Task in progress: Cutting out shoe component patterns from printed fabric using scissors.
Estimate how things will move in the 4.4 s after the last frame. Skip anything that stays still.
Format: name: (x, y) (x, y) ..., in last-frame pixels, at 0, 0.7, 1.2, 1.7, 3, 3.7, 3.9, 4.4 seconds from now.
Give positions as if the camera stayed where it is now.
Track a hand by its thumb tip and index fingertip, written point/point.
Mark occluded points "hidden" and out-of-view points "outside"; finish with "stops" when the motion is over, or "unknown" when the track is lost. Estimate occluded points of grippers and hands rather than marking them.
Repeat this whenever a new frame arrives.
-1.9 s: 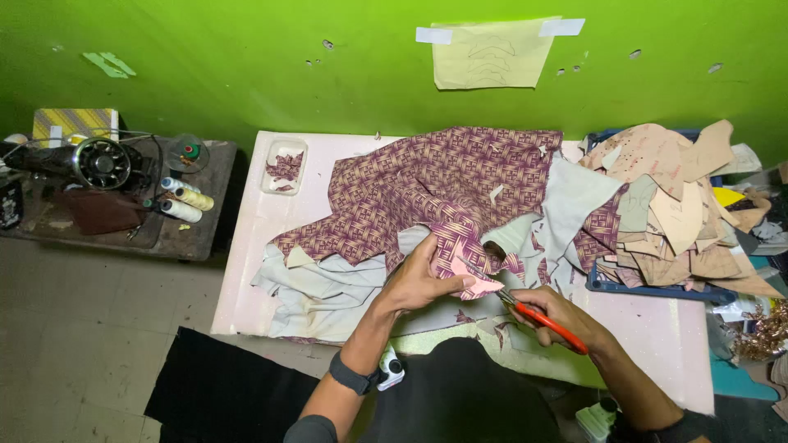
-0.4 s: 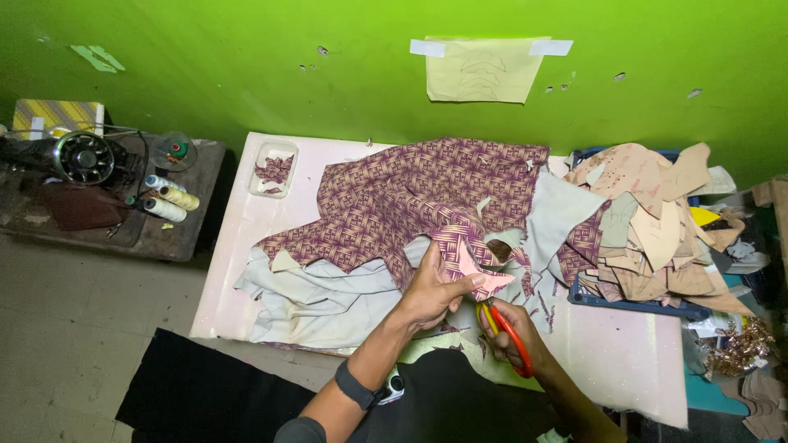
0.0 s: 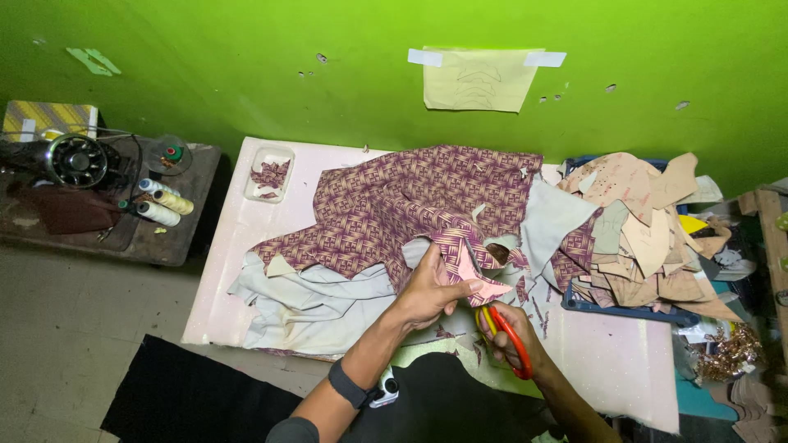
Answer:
scissors with orange and yellow handles: (495, 320) (508, 314) (518, 316) (529, 314) (519, 311) (518, 311) (521, 314) (515, 316)
pink shoe pattern template with fabric piece: (478, 281) (470, 290) (455, 300) (437, 306) stops
left hand: (478, 285)/(464, 242) (471, 297)/(467, 250) (451, 307)/(461, 269) (432, 312)/(471, 272) (431, 310)/(481, 272) (437, 312)/(469, 278) (438, 312)/(470, 275) (437, 310)/(457, 273)
right hand: (501, 337)/(487, 331) (537, 334)/(504, 336) (556, 336)/(531, 345) (536, 348)/(548, 325) (548, 347)/(531, 322) (545, 358)/(529, 325) (547, 364)/(538, 328) (545, 369)/(529, 328)

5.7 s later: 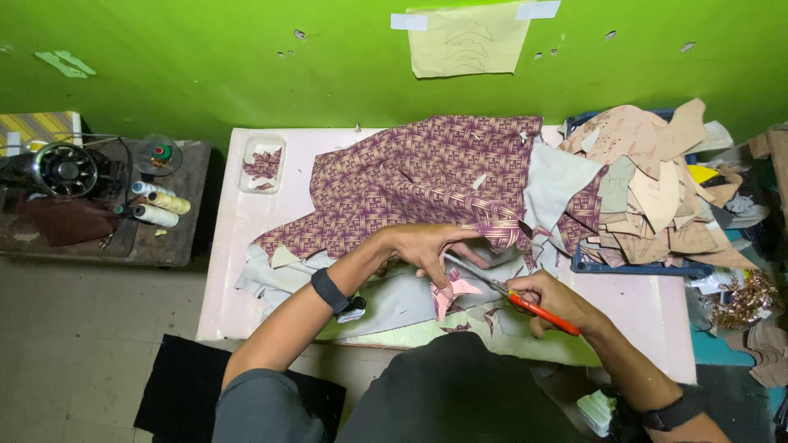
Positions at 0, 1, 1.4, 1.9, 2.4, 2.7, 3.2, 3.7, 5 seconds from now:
scissors with orange and yellow handles: (512, 294) (623, 244) (748, 279) (731, 281) outside outside outside outside (686, 317)
pink shoe pattern template with fabric piece: (452, 292) (566, 234) (635, 271) (640, 296) (662, 311) (677, 322) (679, 323) (674, 313) (625, 276)
left hand: (445, 293)/(489, 241) (564, 252)/(505, 183) (633, 288)/(566, 216) (632, 286)/(631, 272) (639, 303)/(631, 282) (648, 317)/(645, 293) (648, 320)/(642, 298) (653, 320)/(645, 306) (630, 302)/(611, 281)
right hand: (516, 305)/(523, 311) (566, 260)/(591, 253) (662, 287)/(690, 283) (654, 298)/(686, 291) (697, 306)/(734, 301) (713, 313)/(753, 310) (717, 309)/(768, 311) (713, 320)/(762, 317) (665, 344)/(653, 325)

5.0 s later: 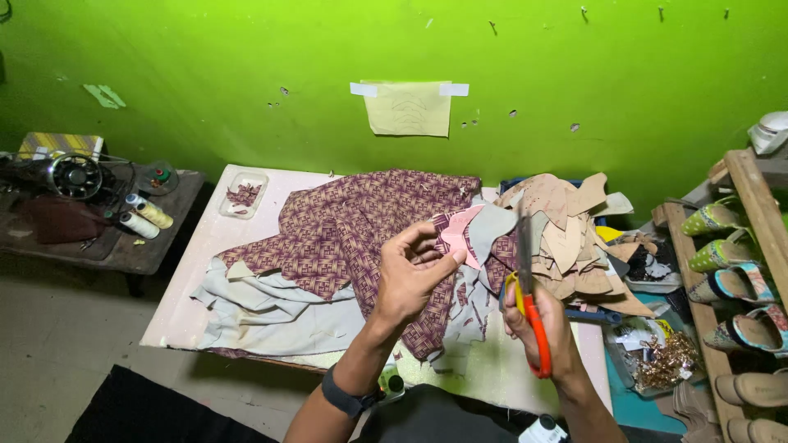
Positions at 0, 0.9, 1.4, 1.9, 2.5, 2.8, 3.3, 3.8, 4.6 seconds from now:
scissors with orange and yellow handles: (526, 290) (498, 315) (497, 313) (501, 314) (502, 312) (503, 314) (504, 313) stops
pink shoe pattern template with fabric piece: (458, 234) (466, 236) (469, 235) (471, 237) (476, 247) (484, 256) (487, 258) (488, 259) (492, 263)
left hand: (462, 254)/(450, 239) (465, 257)/(447, 225) (468, 258)/(447, 226) (469, 260)/(443, 220) (472, 265)/(462, 244) (473, 259)/(471, 255) (478, 262)/(473, 267) (482, 264)/(481, 263) (490, 273)/(482, 278)
right hand: (505, 308)/(509, 303) (501, 344)/(490, 332) (498, 340)/(496, 334) (481, 332)/(499, 336) (485, 331)/(498, 331) (492, 347)/(494, 322) (504, 349)/(488, 310) (490, 334)/(487, 281) (512, 350)/(484, 311)

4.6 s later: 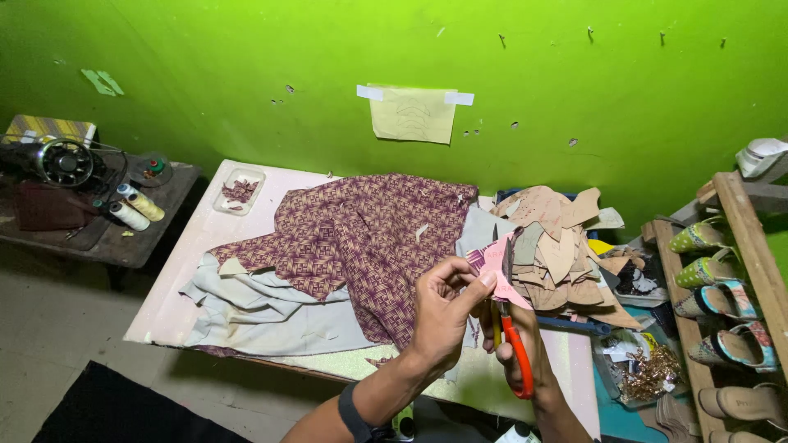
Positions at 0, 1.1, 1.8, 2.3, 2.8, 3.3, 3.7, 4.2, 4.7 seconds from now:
scissors with orange and yellow handles: (506, 315) (533, 294) (527, 296) (556, 292) (534, 302) (503, 321) stops
pink shoe pattern template with fabric piece: (494, 268) (497, 269) (465, 301) (487, 272) (467, 252) (461, 242) (455, 239) (462, 245) (462, 245)
left hand: (491, 278)/(483, 283) (490, 279)/(484, 281) (459, 309)/(450, 298) (488, 296)/(484, 276) (481, 268)/(483, 267) (474, 261)/(476, 261) (469, 257)/(471, 255) (476, 264)/(477, 267) (476, 263)/(476, 264)
right hand: (510, 355)/(481, 317) (532, 325)/(505, 302) (488, 310)/(508, 307) (503, 294)/(522, 295) (495, 311)/(511, 305) (491, 340)/(492, 333) (502, 345)/(486, 332) (489, 347)/(492, 330) (482, 350)/(493, 327)

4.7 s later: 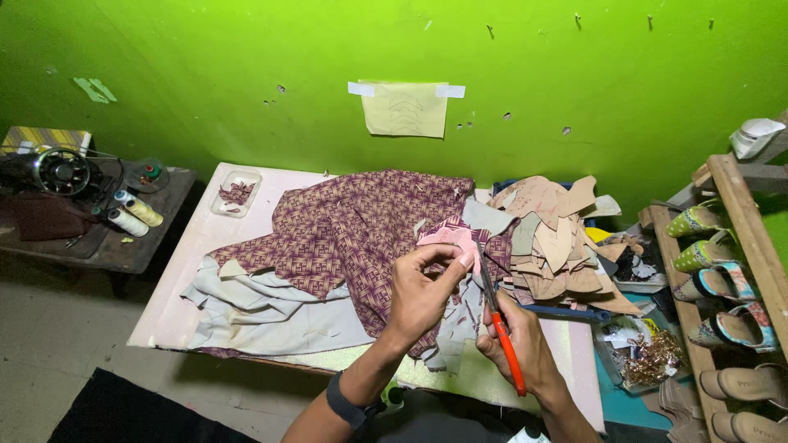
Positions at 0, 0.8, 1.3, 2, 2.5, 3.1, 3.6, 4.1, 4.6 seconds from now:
scissors with orange and yellow handles: (495, 313) (495, 314) (494, 314) (502, 314) (501, 315) (549, 289) (520, 296) (484, 318) (488, 316)
pink shoe pattern template with fabric piece: (453, 240) (456, 242) (453, 241) (456, 244) (454, 238) (478, 272) (453, 258) (448, 249) (453, 251)
left hand: (468, 258)/(468, 259) (471, 260)/(471, 261) (469, 258)/(470, 259) (473, 264)/(472, 268) (466, 259)/(462, 257) (480, 293)/(474, 290) (463, 268)/(466, 260) (458, 258)/(457, 246) (460, 262)/(459, 250)
right hand: (477, 344)/(489, 321) (479, 344)/(489, 322) (476, 341)/(492, 329) (489, 326)/(498, 334) (486, 342)/(502, 332) (497, 295)/(514, 294) (482, 307)/(496, 304) (479, 343)/(471, 329) (475, 343)/(482, 331)

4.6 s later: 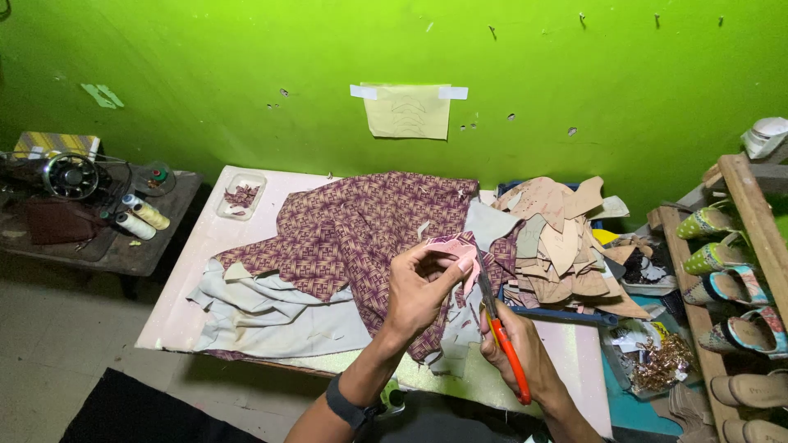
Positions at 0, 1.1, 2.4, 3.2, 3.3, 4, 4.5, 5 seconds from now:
scissors with orange and yellow handles: (494, 317) (502, 318) (526, 299) (521, 312) (512, 318) (498, 325) (501, 324) (503, 332)
pink shoe pattern template with fabric piece: (458, 252) (466, 259) (472, 270) (466, 266) (463, 263) (470, 263) (460, 261) (463, 269)
left hand: (466, 264)/(465, 252) (473, 272)/(475, 259) (479, 284)/(484, 275) (472, 279)/(472, 277) (470, 277)/(470, 273) (474, 274)/(475, 273) (468, 276)/(465, 278) (468, 285)/(466, 283)
right hand: (481, 345)/(488, 333) (486, 349)/(502, 335) (500, 319)/(510, 317) (492, 322)/(502, 318) (491, 329)/(499, 326) (500, 343)/(483, 346) (495, 348)/(499, 346) (505, 359)/(506, 351)

